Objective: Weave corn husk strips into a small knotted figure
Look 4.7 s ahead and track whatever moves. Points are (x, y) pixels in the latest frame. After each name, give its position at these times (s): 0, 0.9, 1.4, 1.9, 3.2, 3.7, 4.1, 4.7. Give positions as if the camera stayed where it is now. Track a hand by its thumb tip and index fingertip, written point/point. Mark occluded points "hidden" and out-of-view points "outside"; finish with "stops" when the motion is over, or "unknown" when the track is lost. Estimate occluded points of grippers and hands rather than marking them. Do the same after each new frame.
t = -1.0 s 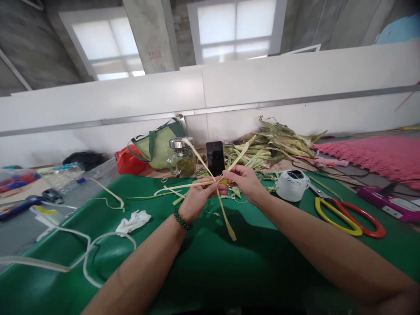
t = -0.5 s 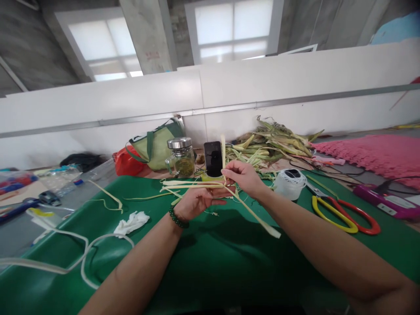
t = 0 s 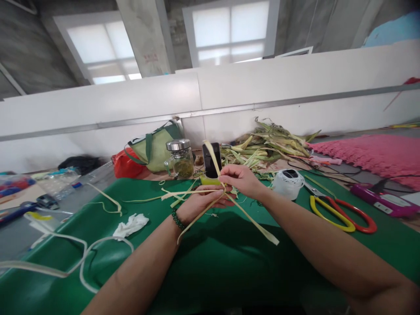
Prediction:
knotted corn husk strips: (223, 189) (208, 181) (216, 183) (206, 195) (211, 181) (209, 179) (207, 185) (213, 184)
left hand: (227, 192)/(233, 190) (213, 178)/(212, 181) (222, 182)/(221, 186) unknown
right hand: (218, 178)/(222, 181) (223, 179)/(225, 179) (218, 181)/(217, 183) (209, 200)/(210, 199) (218, 185)/(216, 189) (215, 183)/(216, 187) (211, 193)/(210, 197) (215, 188)/(220, 193)

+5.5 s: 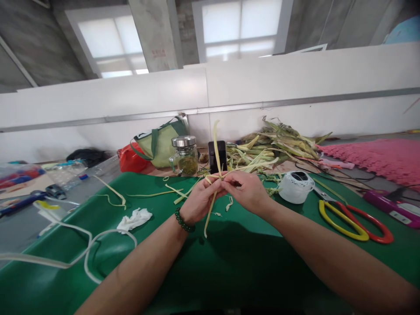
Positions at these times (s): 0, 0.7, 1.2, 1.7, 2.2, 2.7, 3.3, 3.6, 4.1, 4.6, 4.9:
left hand: (225, 183)/(229, 174) (219, 176)/(219, 177) (219, 178)/(220, 177) (224, 177)/(227, 182) (228, 181)/(229, 184) (220, 174)/(221, 180) (220, 175)/(221, 177) (227, 181)/(225, 182) (223, 181)/(224, 184) (227, 183)/(230, 184) (228, 183)/(231, 186)
right hand: (222, 182)/(224, 188) (213, 196)/(209, 196) (215, 191)/(214, 193) (221, 180)/(223, 184) (223, 177)/(226, 181) (226, 170)/(230, 182) (224, 182)/(225, 185) (224, 184)/(218, 187) (224, 182)/(220, 188) (230, 175)/(231, 175) (227, 176)/(228, 174)

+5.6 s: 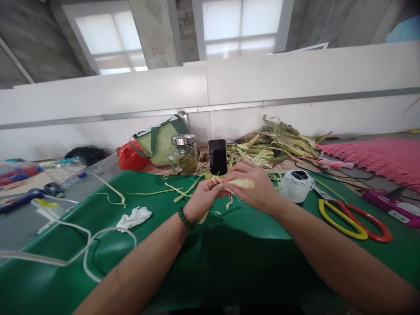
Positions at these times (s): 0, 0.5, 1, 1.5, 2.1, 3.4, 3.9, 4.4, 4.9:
knotted corn husk strips: (221, 182) (215, 179) (216, 178) (219, 180) (221, 183) (232, 193) (235, 200) (232, 204) (228, 196)
left hand: (233, 183)/(231, 188) (224, 180)/(224, 180) (221, 178)/(216, 178) (229, 187)/(223, 187) (219, 192)/(222, 197) (235, 200)/(237, 204) (236, 206)/(234, 207) unknown
right hand: (224, 181)/(226, 185) (218, 192)/(216, 191) (227, 184)/(219, 185) (223, 183)/(224, 185) (221, 183)/(221, 183) (228, 181)/(231, 185) (230, 177)/(232, 182) (225, 180)/(227, 186) (232, 190)/(235, 196)

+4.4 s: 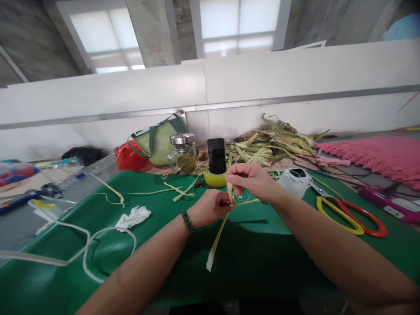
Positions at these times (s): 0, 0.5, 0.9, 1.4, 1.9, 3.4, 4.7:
knotted corn husk strips: (231, 202) (226, 194) (227, 195) (218, 180) (218, 194) (215, 184) (214, 182)
right hand: (224, 179)/(226, 184) (231, 189)/(234, 194) (232, 190)/(232, 196) (231, 171)/(232, 178) (221, 190)/(224, 194) (225, 193)/(224, 191) (215, 211)/(215, 214)

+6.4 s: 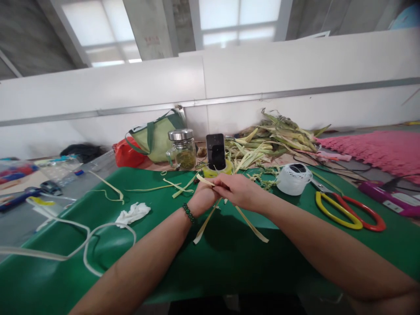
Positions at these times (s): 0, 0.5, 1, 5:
knotted corn husk strips: (217, 192) (217, 196) (216, 193) (214, 179)

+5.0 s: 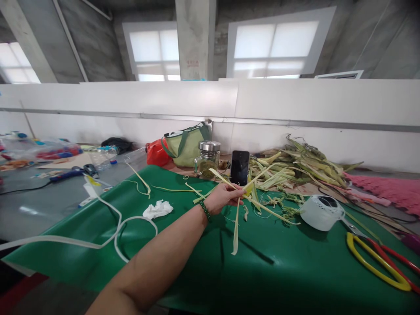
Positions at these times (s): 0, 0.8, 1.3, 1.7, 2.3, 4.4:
knotted corn husk strips: (240, 192) (240, 189) (240, 192) (238, 191) (240, 192) (245, 209)

